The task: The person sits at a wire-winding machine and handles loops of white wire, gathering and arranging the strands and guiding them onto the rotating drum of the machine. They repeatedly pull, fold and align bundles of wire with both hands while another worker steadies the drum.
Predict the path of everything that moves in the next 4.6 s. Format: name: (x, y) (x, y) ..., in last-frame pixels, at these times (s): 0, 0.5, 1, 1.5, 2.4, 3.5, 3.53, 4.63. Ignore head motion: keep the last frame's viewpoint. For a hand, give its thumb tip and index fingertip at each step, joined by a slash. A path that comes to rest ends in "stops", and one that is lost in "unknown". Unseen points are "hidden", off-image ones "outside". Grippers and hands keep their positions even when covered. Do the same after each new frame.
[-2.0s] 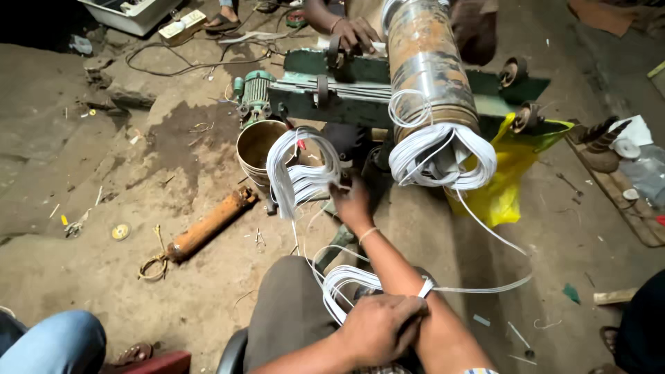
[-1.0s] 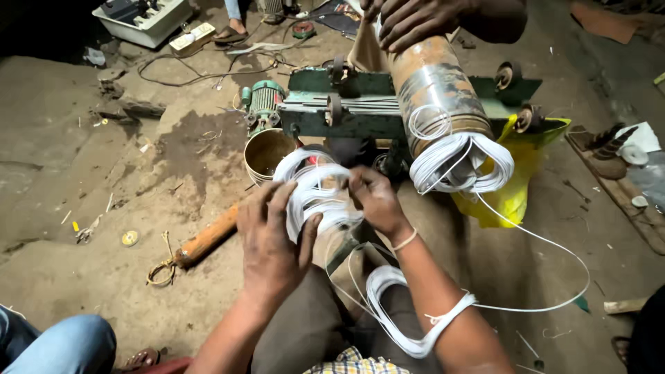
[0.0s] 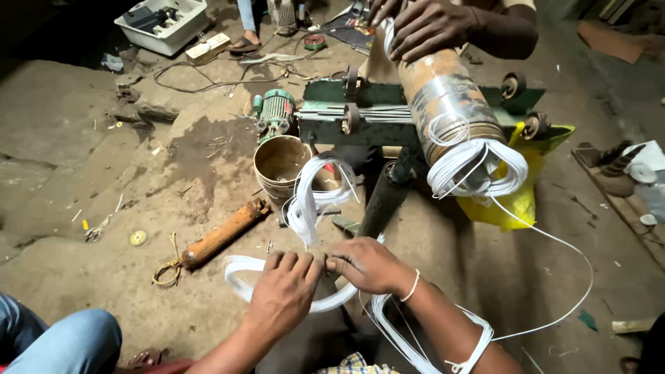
long white wire coil: (426, 341) (428, 331) (430, 331) (429, 338) (396, 299) outside outside (401, 334)
white wire coil: (291, 283) (325, 290) (320, 286) (327, 273) (310, 177) hidden hidden hidden
left hand: (310, 282)/(316, 258) (292, 275)/(292, 270) (283, 274)/(288, 270) (316, 258)/(316, 249) (294, 151)/(300, 135) outside/(446, 368) outside/(445, 373) (442, 256)/(455, 234)
right hand: (330, 264)/(335, 262) (348, 257)/(353, 259) (350, 259)/(348, 266) (344, 245)/(340, 254) (336, 147)/(333, 153) outside outside (460, 248)/(451, 240)

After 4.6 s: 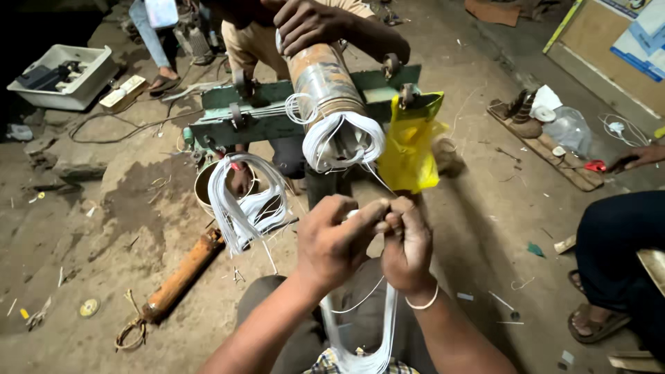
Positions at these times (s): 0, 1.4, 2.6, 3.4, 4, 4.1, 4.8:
long white wire coil: (359, 306) (340, 269) (360, 294) (367, 285) (333, 254) (329, 252) (345, 285)
left hand: (377, 224)/(379, 202) (285, 263)/(309, 190) (356, 246)/(344, 235) (345, 231)/(344, 225) (282, 213)/(290, 210) (274, 213)/(281, 209) (355, 227)/(360, 206)
right hand: (392, 214)/(385, 210) (396, 332)/(409, 239) (363, 245)/(356, 244) (369, 244)/(367, 249) (361, 259)/(368, 265) (364, 263)/(372, 270) (388, 259)/(374, 244)

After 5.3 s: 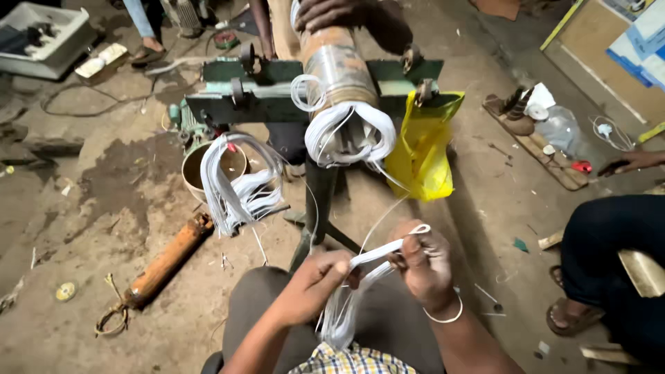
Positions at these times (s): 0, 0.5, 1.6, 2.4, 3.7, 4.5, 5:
long white wire coil: (355, 280) (348, 271) (363, 274) (354, 288) (376, 269) (361, 284) (351, 285)
left hand: (350, 264)/(361, 273) (378, 246)/(377, 252) (345, 270)/(341, 238) (348, 236)/(357, 244) (395, 273)/(390, 241) (355, 247)/(367, 253) (356, 260)/(369, 276)
right hand: (408, 241)/(396, 252) (402, 228)/(393, 241) (425, 214)/(412, 229) (351, 247)/(338, 240) (391, 298)/(401, 236) (388, 246)/(372, 241) (388, 252)/(374, 255)

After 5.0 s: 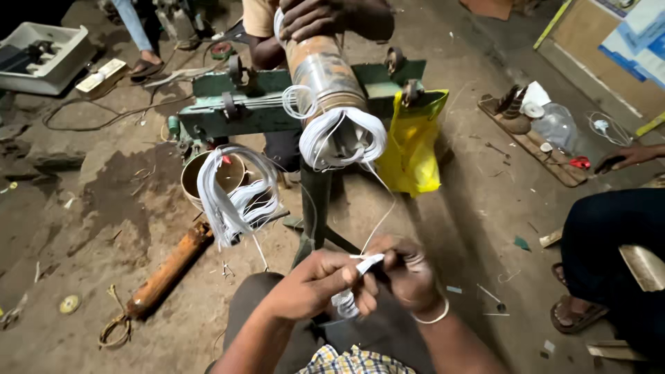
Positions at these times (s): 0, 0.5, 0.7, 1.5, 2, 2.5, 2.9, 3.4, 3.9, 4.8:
long white wire coil: (351, 286) (351, 285) (343, 278) (355, 275) (349, 283) (347, 286) (359, 276) (346, 306) (361, 299) (368, 324)
left hand: (355, 260)/(369, 276) (339, 248)/(353, 257) (313, 239)/(329, 247) (350, 244)/(361, 246) (346, 246)/(356, 256) (341, 248)/(351, 263) (355, 260)/(359, 267) (349, 273)/(363, 279) (362, 299)/(364, 293) (359, 324)/(358, 318)
right hand: (387, 252)/(374, 255) (368, 255)/(355, 250) (356, 266)/(349, 265) (370, 242)/(370, 229) (363, 250)/(370, 229) (376, 243)/(371, 232) (377, 247)/(372, 241) (384, 273)/(374, 265) (398, 290)/(392, 286) (396, 319)/(394, 312)

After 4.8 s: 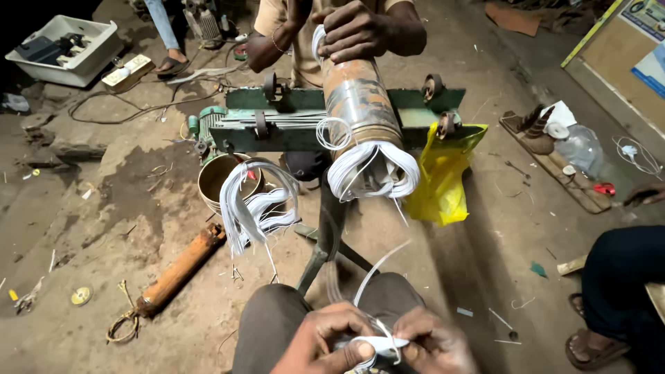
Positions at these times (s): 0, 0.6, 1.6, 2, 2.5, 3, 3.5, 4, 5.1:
long white wire coil: (376, 350) (372, 359) (385, 358) (382, 367) (379, 367) (378, 365) (373, 347) (373, 341) (426, 307)
left hand: (368, 351)/(367, 344) (375, 366)/(380, 359) outside/(365, 368) (369, 371)/(364, 370) (371, 371)/(376, 367) (379, 359)/(370, 360) (371, 347)/(361, 342) (379, 338)/(380, 334) (341, 245)/(385, 207)
right hand: (406, 346)/(403, 337) (419, 361)/(412, 360) (420, 359)/(413, 359) (412, 360)/(408, 356) (423, 371)/(412, 366) (412, 365)/(404, 359) (394, 341)/(387, 335) (396, 318)/(387, 317) (408, 244)/(405, 211)

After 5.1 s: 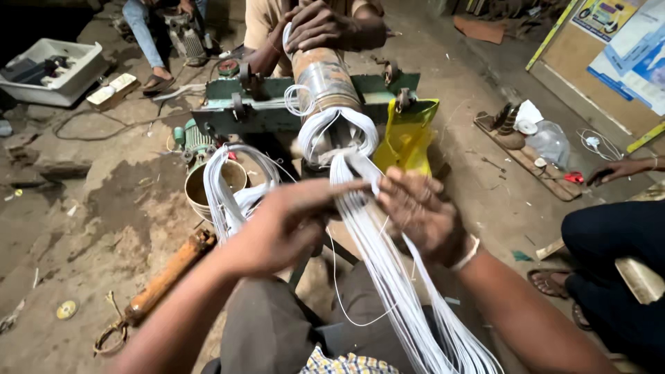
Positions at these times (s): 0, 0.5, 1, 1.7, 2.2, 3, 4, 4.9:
long white wire coil: (400, 270) (372, 271) (360, 265) (360, 262) (355, 263) (350, 262) (334, 266) (354, 262)
left hand: (319, 218)/(357, 180) (336, 225)/(347, 190) (319, 215)/(327, 177) (316, 190)/(322, 153) (320, 215)/(325, 173) (317, 226)/(317, 189) (302, 231)/(309, 195) (321, 222)/(318, 198)
right hand: (383, 218)/(378, 188) (364, 214)/(361, 177) (363, 201)/(357, 165) (352, 189)/(351, 159) (365, 196)/(354, 159) (362, 209)/(353, 177) (353, 217)/(353, 185) (366, 209)/(355, 187)

